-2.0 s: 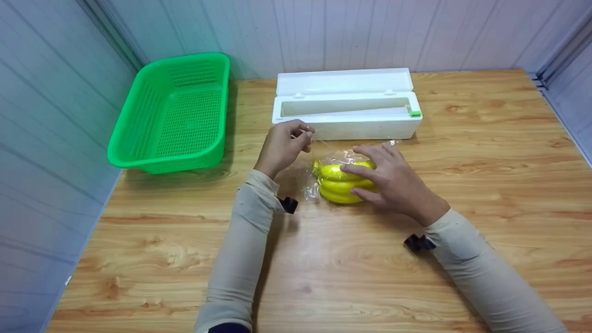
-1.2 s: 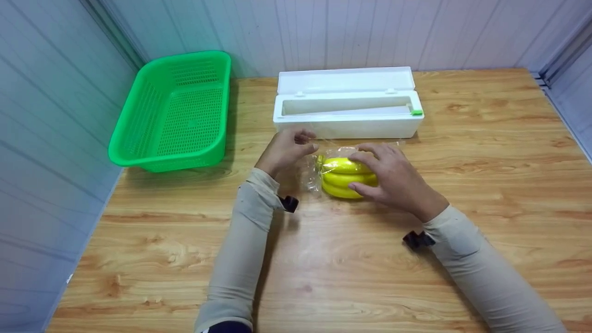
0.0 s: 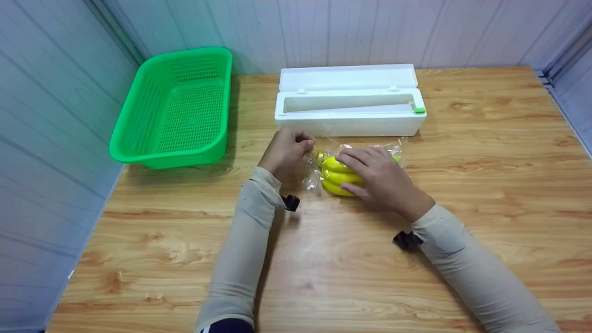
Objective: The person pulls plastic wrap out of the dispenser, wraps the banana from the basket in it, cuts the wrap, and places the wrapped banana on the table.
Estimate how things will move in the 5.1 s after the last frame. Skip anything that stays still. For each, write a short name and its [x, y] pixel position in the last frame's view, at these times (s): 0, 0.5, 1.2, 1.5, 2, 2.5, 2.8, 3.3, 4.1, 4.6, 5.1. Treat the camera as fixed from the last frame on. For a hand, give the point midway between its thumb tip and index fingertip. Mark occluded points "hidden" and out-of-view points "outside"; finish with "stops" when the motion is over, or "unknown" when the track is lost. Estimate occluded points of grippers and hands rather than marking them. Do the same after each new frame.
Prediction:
left hand: [310, 143] [310, 141] [324, 159] [321, 159] [323, 155] [329, 139] [329, 138] [329, 132] [323, 121] [320, 134] [315, 171]

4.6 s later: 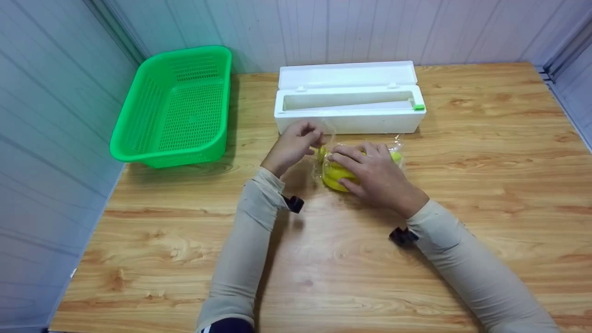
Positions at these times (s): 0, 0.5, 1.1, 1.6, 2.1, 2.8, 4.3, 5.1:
left hand: [319, 131] [314, 169] [324, 150] [328, 149] [336, 161] [334, 160] [335, 163] [343, 160]
right hand: [331, 168] [331, 168] [332, 166] [335, 164] [342, 155] [328, 138] [359, 126] [346, 172]

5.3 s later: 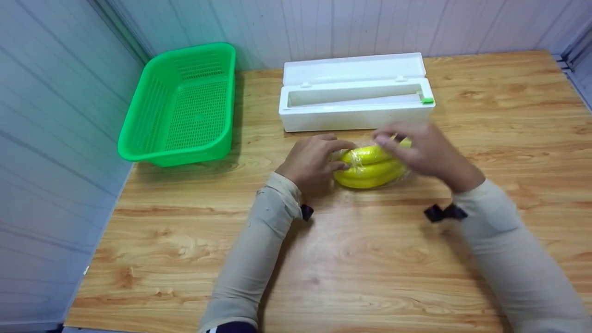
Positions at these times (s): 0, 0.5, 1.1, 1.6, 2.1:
right hand: [372, 140] [394, 130] [395, 127] [403, 125] [394, 133]

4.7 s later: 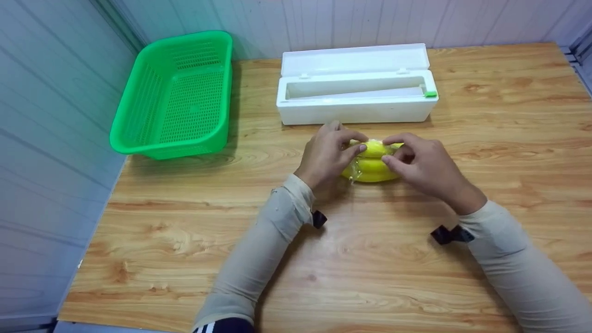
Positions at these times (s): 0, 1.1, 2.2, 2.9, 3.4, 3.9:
left hand: [363, 144] [361, 148] [355, 133] [342, 126] [323, 122] [317, 126]
right hand: [381, 151] [400, 153] [417, 131] [411, 149] [414, 146] [421, 140]

